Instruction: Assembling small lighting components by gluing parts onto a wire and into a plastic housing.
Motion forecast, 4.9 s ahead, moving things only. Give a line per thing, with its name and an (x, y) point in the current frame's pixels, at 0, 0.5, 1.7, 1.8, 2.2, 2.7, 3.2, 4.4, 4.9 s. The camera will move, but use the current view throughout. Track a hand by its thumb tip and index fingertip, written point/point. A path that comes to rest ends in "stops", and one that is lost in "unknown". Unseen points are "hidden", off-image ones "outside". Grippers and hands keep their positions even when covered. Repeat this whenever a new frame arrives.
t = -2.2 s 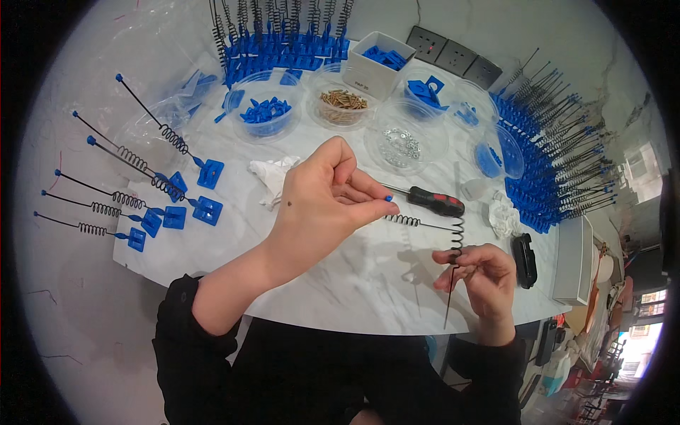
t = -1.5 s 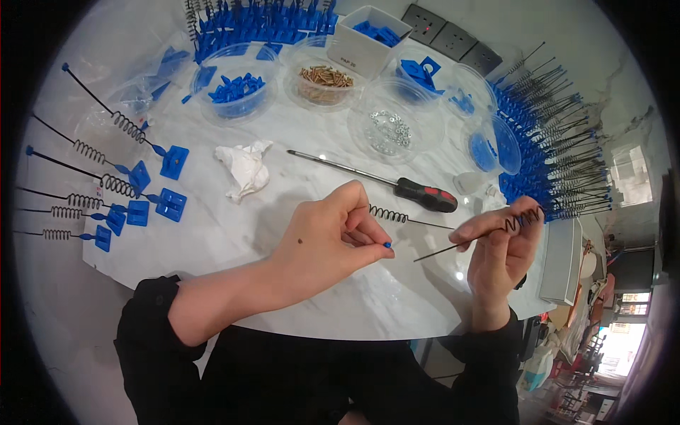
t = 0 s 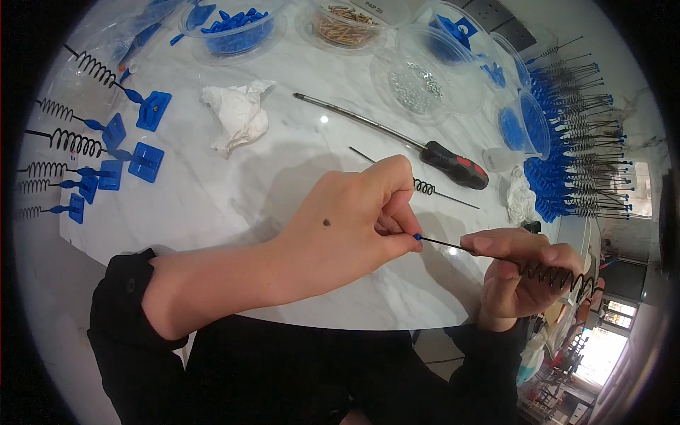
right hand: (488, 266)/(542, 249) (489, 269)/(545, 251) (483, 273)/(539, 253) (483, 272)/(539, 250) (484, 270)/(542, 246) (477, 276)/(536, 251) (483, 279)/(543, 253) (477, 273)/(537, 248) (465, 275)/(529, 247)

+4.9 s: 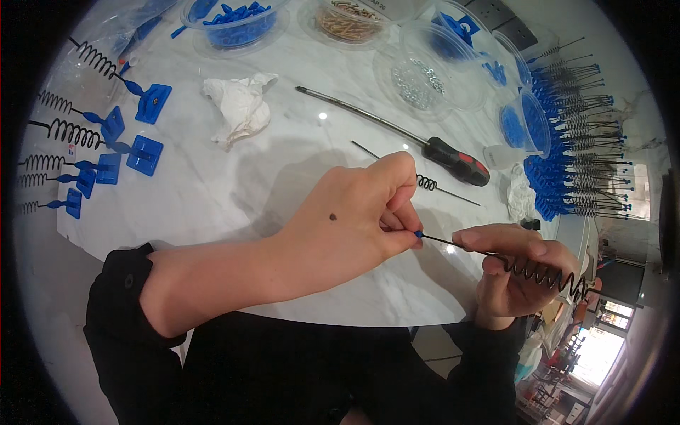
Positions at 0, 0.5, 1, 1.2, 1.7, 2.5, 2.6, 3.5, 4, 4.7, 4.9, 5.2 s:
black coiled wire: (542, 274) (555, 277) (551, 274) (550, 273) (545, 274) (542, 267) (540, 269) (551, 266) (554, 269) (539, 265) (539, 265) (535, 259)
left hand: (412, 239)/(381, 201) (410, 238)/(382, 200) (411, 236)/(381, 201) (411, 238)/(381, 200) (409, 238)/(381, 202) (410, 239)/(383, 202) (409, 239)/(384, 202) (408, 238)/(380, 202) (410, 240)/(383, 202) (408, 240)/(384, 201) (408, 241)/(389, 201) (395, 222)/(380, 193)
right hand: (468, 270)/(532, 242) (485, 271)/(547, 244) (482, 269)/(543, 241) (478, 269)/(541, 242) (471, 268)/(535, 240) (473, 260)/(535, 218) (469, 261)/(535, 214) (478, 263)/(548, 224) (473, 264)/(544, 226) (465, 263)/(529, 225) (469, 262)/(527, 225) (472, 255)/(525, 222)

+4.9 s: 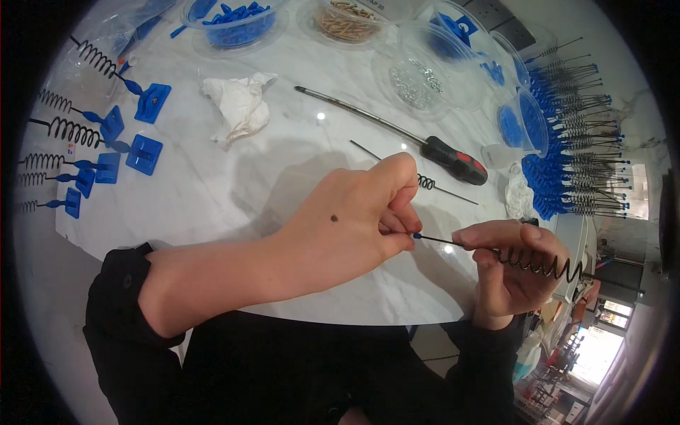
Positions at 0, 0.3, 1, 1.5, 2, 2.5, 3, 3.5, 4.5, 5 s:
black coiled wire: (537, 262) (532, 257) (477, 222) (476, 212) (471, 193) (461, 177) (460, 174) (459, 177) (463, 184) (461, 191)
tiny blue end cap: (416, 236) (421, 235) (412, 225) (414, 227) (415, 229) (421, 231) (422, 233) (428, 237) (443, 245) (444, 246)
crumpled white tissue: (238, 105) (238, 105) (238, 105) (249, 129) (379, 209) (375, 198) (379, 209) (379, 205) (374, 199) (372, 205)
left hand: (407, 240)/(387, 200) (394, 221)/(379, 193) (208, 135)/(208, 100) (257, 166)/(252, 137) (352, 226)/(387, 202) (361, 209)/(388, 196) (380, 216)/(400, 198) (384, 213)/(397, 191) (383, 211)/(378, 186) (382, 211)/(372, 199)
right hand: (468, 261)/(524, 224) (470, 253)/(522, 221) (435, 223)/(465, 207) (432, 219)/(469, 196) (431, 212)/(470, 184) (431, 205)/(467, 174) (431, 204)/(469, 174) (431, 208)/(471, 179) (440, 216)/(476, 196) (443, 222)/(472, 204)

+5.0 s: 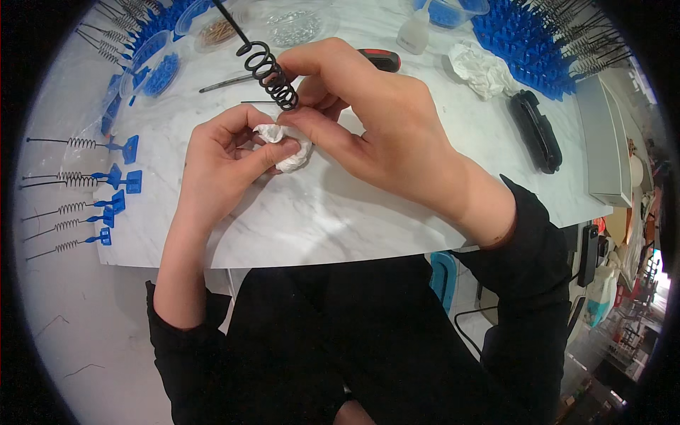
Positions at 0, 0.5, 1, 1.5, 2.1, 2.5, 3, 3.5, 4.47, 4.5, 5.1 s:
black coiled wire: (271, 78) (268, 77) (274, 76) (274, 76) (276, 83) (275, 71) (327, 68) outside (462, 54) (459, 61) (439, 28)
tiny blue end cap: (312, 139) (311, 140) (311, 140) (309, 140) (309, 148) (310, 134) (306, 139) (287, 114) (292, 88) (293, 90) (307, 102)
crumpled white tissue: (284, 143) (282, 143) (278, 137) (285, 135) (289, 143) (290, 133) (205, 116) (189, 95) stops
left hand: (293, 144)/(279, 138) (290, 144)/(274, 136) (279, 148)/(270, 126) (284, 144)/(277, 118) (290, 146)/(287, 118) (291, 140)/(287, 112) (215, 123)/(209, 100) (186, 141)/(182, 106) (295, 136)/(303, 110) (295, 137)/(305, 109) (288, 127)/(293, 110)
right hand: (295, 116)/(291, 80) (295, 119)/(290, 79) (298, 115)/(292, 76) (298, 116)/(279, 66) (302, 117)/(279, 73) (301, 110)/(279, 65) (321, 105)/(307, 60) (416, 46)/outside (395, 101)/(402, 51) (391, 104)/(394, 60) (387, 83)/(392, 37)

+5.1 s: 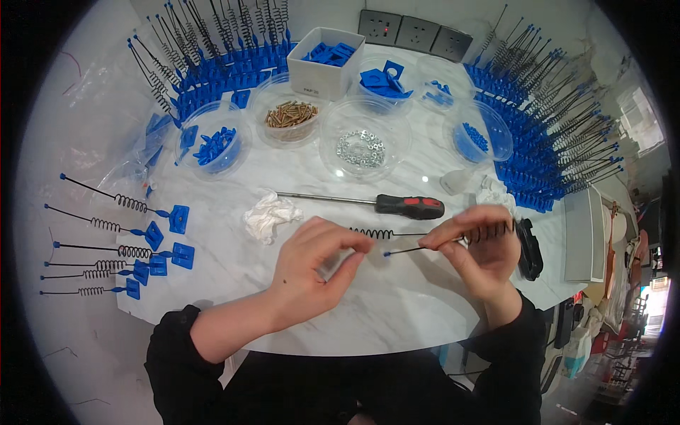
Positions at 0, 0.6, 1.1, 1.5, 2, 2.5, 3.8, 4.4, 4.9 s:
black coiled wire: (488, 232) (382, 276) stops
blue slotted plastic housing: hidden hidden hidden hidden hidden hidden hidden (358, 243) (345, 220)
blue square plate with round hole: hidden hidden hidden hidden hidden hidden hidden (369, 251) (360, 222)
black coiled wire: (372, 234) (372, 234) (372, 234) (372, 234) (372, 234) (372, 234) (372, 234) (372, 234) (372, 198)
screwdriver with black and red handle: (367, 203) (367, 203) (367, 203) (367, 203) (367, 203) (367, 203) (367, 203) (367, 203) (366, 188)
left hand: (354, 254)/(363, 245) (312, 220)/(296, 199) (322, 220)/(311, 204) (319, 218)/(308, 202) (297, 126)/(288, 102) (332, 52)/(326, 46) (367, 85)/(369, 75) (375, 251)/(368, 241) (361, 224)/(359, 214)
right hand: (441, 248)/(455, 221) (412, 282)/(396, 259) (408, 277)/(396, 258) (406, 271)/(397, 256) (402, 251)/(393, 230) (402, 245)/(405, 232) (390, 263)/(394, 252) (396, 248)/(395, 236) (391, 232)/(388, 215)

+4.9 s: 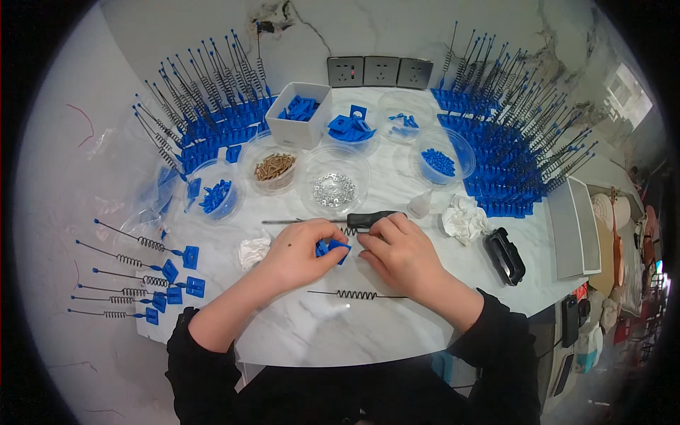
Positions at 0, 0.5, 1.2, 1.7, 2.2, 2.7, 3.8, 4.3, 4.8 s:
blue slotted plastic housing: (323, 250) (312, 251) (328, 245) (338, 262) (327, 270) stops
blue square plate with round hole: (340, 251) (345, 252) (367, 254) (368, 254) (359, 269) (338, 271) (346, 268) (341, 260) (354, 273)
small translucent glue bottle: (419, 205) (419, 205) (419, 205) (419, 205) (419, 205) (419, 205) (393, 248) (380, 246) (402, 255)
left hand: (341, 252)/(339, 244) (342, 250)/(343, 240) (336, 262)/(338, 225) (351, 282)/(352, 251) (351, 293)/(345, 253) (336, 290)/(322, 256) (341, 293)/(332, 253) (338, 286)/(327, 242) (347, 299)/(340, 256)
right hand: (369, 257)/(364, 242) (370, 258)/(360, 234) (377, 257)/(374, 241) (379, 252)/(375, 238) (371, 266)/(372, 243) (474, 190)/(480, 173) (398, 257)/(396, 236) (392, 258)/(379, 231) (399, 271)/(402, 244)

